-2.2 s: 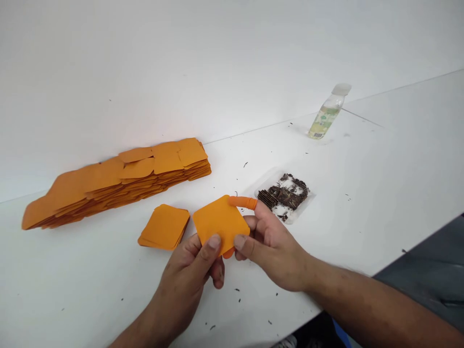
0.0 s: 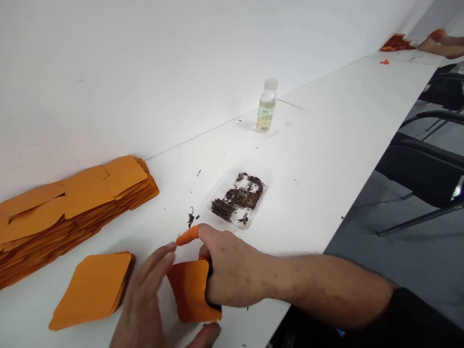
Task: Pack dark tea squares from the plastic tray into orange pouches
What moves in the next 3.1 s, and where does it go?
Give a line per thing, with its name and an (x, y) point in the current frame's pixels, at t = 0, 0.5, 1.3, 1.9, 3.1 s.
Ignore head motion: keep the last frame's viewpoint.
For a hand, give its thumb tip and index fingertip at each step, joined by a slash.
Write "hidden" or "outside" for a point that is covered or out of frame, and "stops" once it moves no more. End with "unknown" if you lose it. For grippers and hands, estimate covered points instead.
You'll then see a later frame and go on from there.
orange pouch: (194, 291) (194, 299) (187, 299) (186, 308) (189, 297)
dark tea square: hidden hidden hidden (242, 190) (185, 301)
left hand: (202, 299)/(176, 251) (187, 296)/(192, 270) (186, 288)/(184, 270) (186, 290)/(177, 272) (186, 294)/(178, 266)
right hand: (196, 295)/(179, 245) (196, 295)/(180, 244) (251, 199)/(236, 187) (244, 195)/(232, 174) (218, 298)/(177, 266)

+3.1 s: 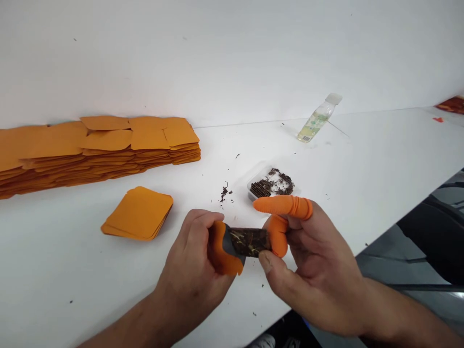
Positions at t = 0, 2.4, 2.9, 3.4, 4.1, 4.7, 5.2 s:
orange pouch: (224, 249) outside hidden hidden hidden hidden hidden
orange pouch: (138, 212) (138, 212) (138, 212) (141, 216) (212, 230) (222, 259) (220, 224)
left hand: (218, 247)/(223, 220) (48, 122)/(28, 117) (9, 109)/outside (144, 222)/(121, 213) (193, 225)/(182, 258) (216, 245)/(203, 273) (223, 236)/(220, 271)

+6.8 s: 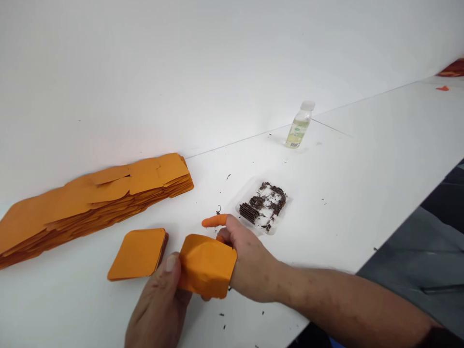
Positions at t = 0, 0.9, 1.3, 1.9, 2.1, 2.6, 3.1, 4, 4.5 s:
orange pouch: (207, 266) (213, 288) (211, 285) (217, 291) (220, 291) (223, 290) (218, 287) (216, 273) (213, 273)
dark tea square: hidden hidden hidden hidden hidden (252, 203) (250, 202) (207, 274) (207, 264)
right hand: (205, 270)/(204, 229) (220, 275)/(202, 240) (244, 221)/(238, 199) (254, 207)/(252, 198) (254, 207)/(252, 201) (259, 203)/(251, 197) (257, 200)/(254, 193) (221, 285)/(217, 280) (216, 288)/(202, 278)

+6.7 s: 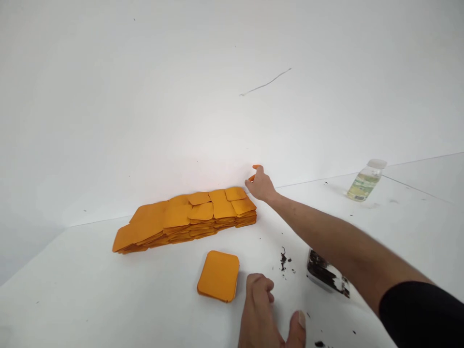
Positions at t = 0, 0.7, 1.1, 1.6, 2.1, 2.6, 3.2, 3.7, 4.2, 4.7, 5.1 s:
orange pouch: (218, 275) (219, 270) (214, 268) (213, 269) (210, 265) (310, 323) (309, 292) (311, 314) (334, 342) (310, 317) (315, 320)
right hand: (243, 180)/(246, 173) (360, 257)/(354, 233) (360, 261)/(355, 238) (360, 253)/(353, 235) (366, 245)/(366, 231) (334, 307)/(316, 273) (345, 304)/(326, 271) (334, 310)/(315, 272) (322, 281)/(312, 256) (350, 331)/(336, 279) outside/(335, 291)

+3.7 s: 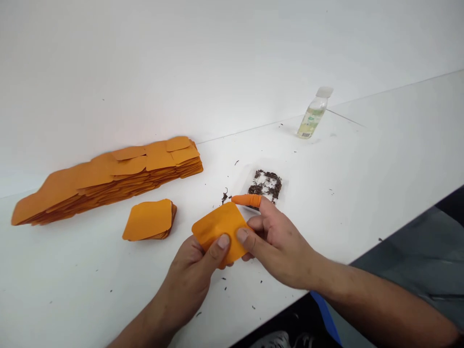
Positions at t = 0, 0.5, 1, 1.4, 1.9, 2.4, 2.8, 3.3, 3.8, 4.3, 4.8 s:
orange pouch: (221, 235) (235, 250) (221, 237) (223, 238) (228, 254) (239, 253) (240, 267) (241, 272) (244, 278) (238, 263) (235, 272)
left hand: (228, 234)/(235, 246) (233, 244)/(237, 262) (225, 232)/(230, 252) (228, 231)/(231, 248) (216, 227)/(219, 243) (245, 280)/(236, 222) (228, 269)/(247, 255) (242, 270)/(252, 248) (242, 273)/(247, 255) (242, 264)/(247, 234) (232, 267)/(236, 255)
right hand: (237, 228)/(233, 202) (238, 209)/(235, 190) (243, 240)/(250, 204) (240, 254)/(243, 213) (232, 253)/(242, 212) (244, 253)/(233, 211) (248, 256)/(231, 227) (242, 260)/(230, 220) (246, 274)/(235, 246) (240, 252)/(219, 227) (239, 266)/(229, 228)

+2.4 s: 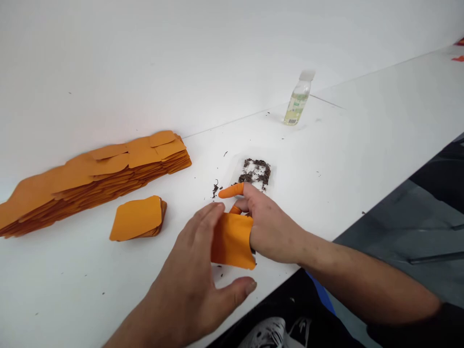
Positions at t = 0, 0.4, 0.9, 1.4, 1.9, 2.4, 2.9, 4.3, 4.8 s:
orange pouch: (232, 241) (235, 253) (235, 257) (237, 261) (232, 249) (228, 258) (225, 260) (221, 250) (223, 248)
dark tea square: hidden hidden hidden hidden hidden hidden hidden (240, 177) (236, 227)
left hand: (237, 264)/(225, 210) (221, 257)/(238, 241) (236, 256)/(243, 233) (235, 259)/(238, 241) (235, 250)/(236, 221) (225, 254)/(227, 242) (224, 252)/(226, 237) (220, 243)/(217, 226) (223, 247)/(220, 224)
right hand: (235, 239)/(222, 200) (240, 242)/(221, 216) (234, 246)/(220, 210) (238, 258)/(226, 233) (231, 239)/(208, 217) (229, 251)/(218, 217) (248, 171)/(245, 165) (249, 166)/(240, 167) (250, 207)/(232, 199)

